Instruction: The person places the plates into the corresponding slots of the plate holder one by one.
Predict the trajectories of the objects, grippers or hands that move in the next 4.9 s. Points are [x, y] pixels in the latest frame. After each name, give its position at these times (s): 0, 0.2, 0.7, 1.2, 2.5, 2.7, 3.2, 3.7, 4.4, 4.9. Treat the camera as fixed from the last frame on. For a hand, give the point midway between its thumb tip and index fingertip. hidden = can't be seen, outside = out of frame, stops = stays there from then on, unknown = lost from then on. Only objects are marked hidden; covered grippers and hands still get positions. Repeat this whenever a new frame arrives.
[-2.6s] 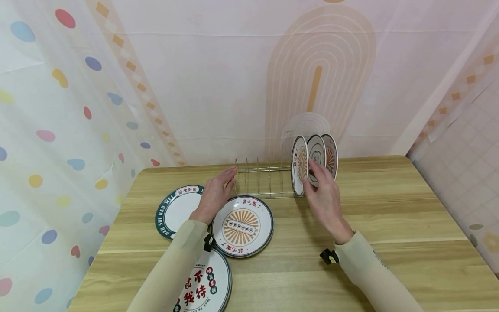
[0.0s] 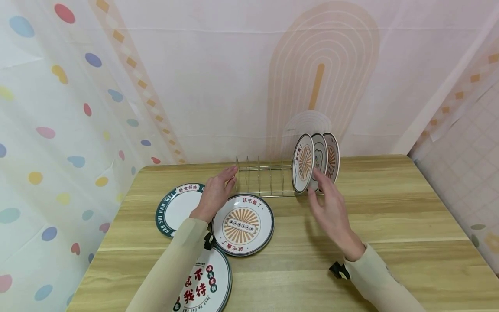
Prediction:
white plate with orange sunburst: [242, 224] [242, 224] [242, 224] [242, 224] [242, 224] [242, 225] [247, 226] [255, 226] [261, 227] hidden
right hand: [299, 180] [297, 184] [283, 199] [272, 206] [257, 212] [256, 214] [261, 218] [267, 217] [272, 215] unknown

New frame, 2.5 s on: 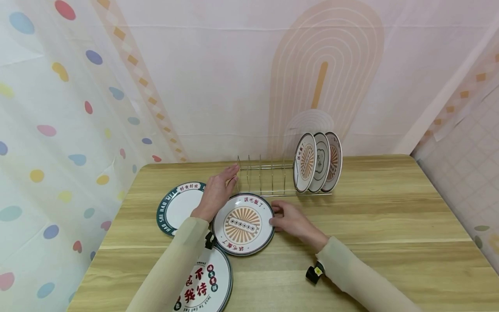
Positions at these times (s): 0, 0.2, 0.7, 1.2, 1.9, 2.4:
white plate with orange sunburst: [243, 224] [243, 224] [248, 226] [256, 226] [263, 227] hidden
right hand: [259, 212] [258, 213] [262, 218] [269, 217] [274, 215] unknown

